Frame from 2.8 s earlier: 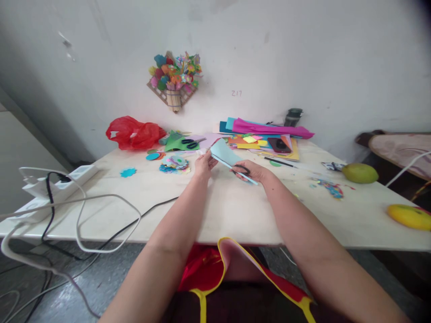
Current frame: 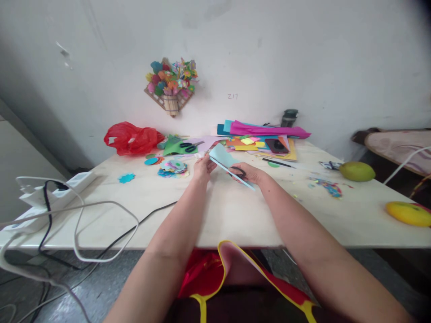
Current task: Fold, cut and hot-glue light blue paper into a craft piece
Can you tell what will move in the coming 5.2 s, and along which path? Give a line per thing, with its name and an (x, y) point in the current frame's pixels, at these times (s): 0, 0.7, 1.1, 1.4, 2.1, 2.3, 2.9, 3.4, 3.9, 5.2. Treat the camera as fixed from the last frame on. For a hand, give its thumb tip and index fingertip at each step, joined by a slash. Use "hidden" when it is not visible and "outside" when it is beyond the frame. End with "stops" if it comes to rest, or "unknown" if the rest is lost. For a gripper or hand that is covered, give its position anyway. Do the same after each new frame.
left hand: (210, 154)/(209, 156) (210, 155)/(209, 157) (211, 155)/(210, 157) (210, 155)/(209, 156) (207, 154)/(207, 156) (209, 157)/(209, 157) (214, 157)/(212, 158) (215, 158)/(213, 158) (219, 159)/(217, 160) (220, 160)/(219, 161)

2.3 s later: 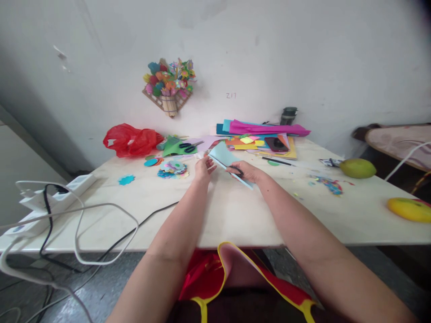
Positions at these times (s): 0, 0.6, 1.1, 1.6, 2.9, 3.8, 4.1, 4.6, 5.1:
left hand: (208, 157)/(209, 157) (213, 157)/(212, 158) (214, 157)/(213, 158) (218, 159)/(217, 160) (220, 160)/(218, 160) (221, 160)/(220, 161) stops

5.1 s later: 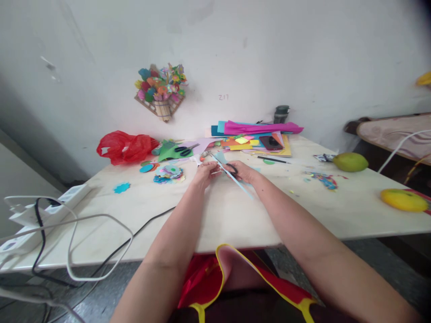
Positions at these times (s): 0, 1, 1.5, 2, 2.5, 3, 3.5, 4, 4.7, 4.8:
light blue paper sheet: (222, 159) (223, 159) (222, 160) (222, 161) (226, 163) (236, 171) stops
narrow light blue paper strip: hidden hidden hidden hidden (230, 184) (212, 186) (206, 189) (213, 189) (209, 184) (206, 184)
left hand: (218, 164)/(217, 164) (217, 164)/(216, 164) (216, 164)/(216, 164) (215, 164)/(214, 165) (215, 165)/(214, 165) (213, 161)/(210, 162) (219, 160)/(217, 163) (229, 170)/(226, 173) (227, 171)/(220, 179) (225, 171)/(219, 178)
right hand: (222, 165)/(227, 172) (220, 167)/(225, 172) (220, 168)/(224, 172) (217, 170)/(224, 173) (216, 171)/(223, 173) (224, 165)/(227, 161) (225, 163)/(227, 169) (230, 157)/(235, 163) (242, 154)/(243, 159) (246, 153)/(246, 158)

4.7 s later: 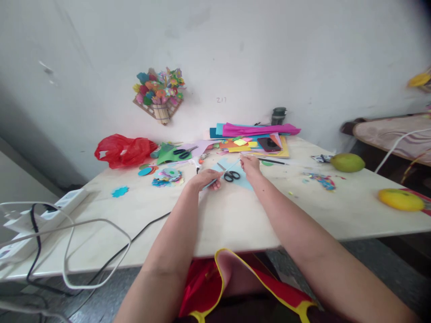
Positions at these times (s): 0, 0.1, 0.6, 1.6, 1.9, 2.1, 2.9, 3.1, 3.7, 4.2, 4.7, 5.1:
narrow light blue paper strip: (207, 187) (205, 187) (196, 170) (152, 166) (158, 167) (157, 167) (162, 167) (165, 161) (197, 160) (198, 163) (237, 150) (240, 160)
narrow pale lilac paper strip: hidden hidden hidden (174, 162) (174, 162) (170, 163) (169, 162) (169, 154) (194, 156) (198, 159) (235, 147) (239, 158)
left hand: (226, 173)/(219, 181) (224, 173)/(217, 180) (204, 161)/(202, 164) (161, 164)/(159, 166) (158, 165)/(158, 167) (156, 164)/(157, 168) (162, 163)/(163, 166) (170, 159)/(172, 163) (200, 156)/(200, 159) (203, 156)/(203, 162) (208, 164)/(208, 166) (216, 172)/(216, 172)
right hand: (240, 156)/(242, 161) (244, 155)/(245, 160) (241, 158)/(242, 157) (190, 158)/(190, 161) (185, 159)/(184, 160) (183, 161)/(183, 161) (182, 158)/(180, 158) (193, 161)/(191, 162) (213, 170)/(217, 170) (223, 171)/(225, 174) (248, 159)/(248, 162) (252, 161)/(252, 161)

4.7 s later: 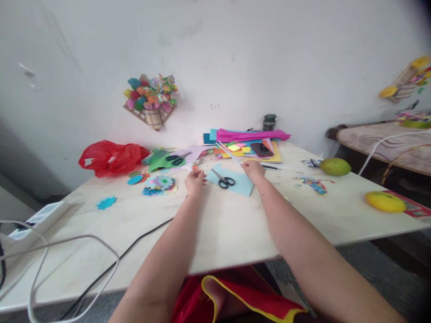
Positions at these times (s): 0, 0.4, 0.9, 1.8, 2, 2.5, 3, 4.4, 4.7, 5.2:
light blue paper sheet: (231, 180) (231, 180) (231, 180) (231, 180) (234, 182) (234, 184) (229, 184) (220, 182) stops
black-handled scissors: (224, 179) (224, 179) (222, 180) (240, 170) (242, 170) (243, 170) (241, 167) (246, 168) stops
narrow light blue paper strip: (231, 155) (235, 166) hidden hidden hidden hidden hidden hidden hidden hidden
narrow pale lilac paper strip: (230, 153) (234, 164) hidden hidden hidden hidden hidden hidden hidden hidden
left hand: (203, 171)/(202, 172) (211, 178)/(211, 178) (212, 181)/(212, 179) (218, 184)/(216, 186) (221, 183)/(219, 179) (225, 188)/(219, 182) (210, 179)/(203, 176) (219, 189)/(219, 183) (217, 192)/(215, 183) (215, 186)/(214, 188)
right hand: (242, 165)/(242, 167) (246, 166)/(246, 167) (225, 177)/(228, 174) (243, 172)/(242, 168) (247, 173)/(245, 169) (247, 173)/(247, 170) (244, 170)/(245, 167) (227, 190)/(221, 185) (224, 188)/(219, 186) (225, 177)/(224, 178)

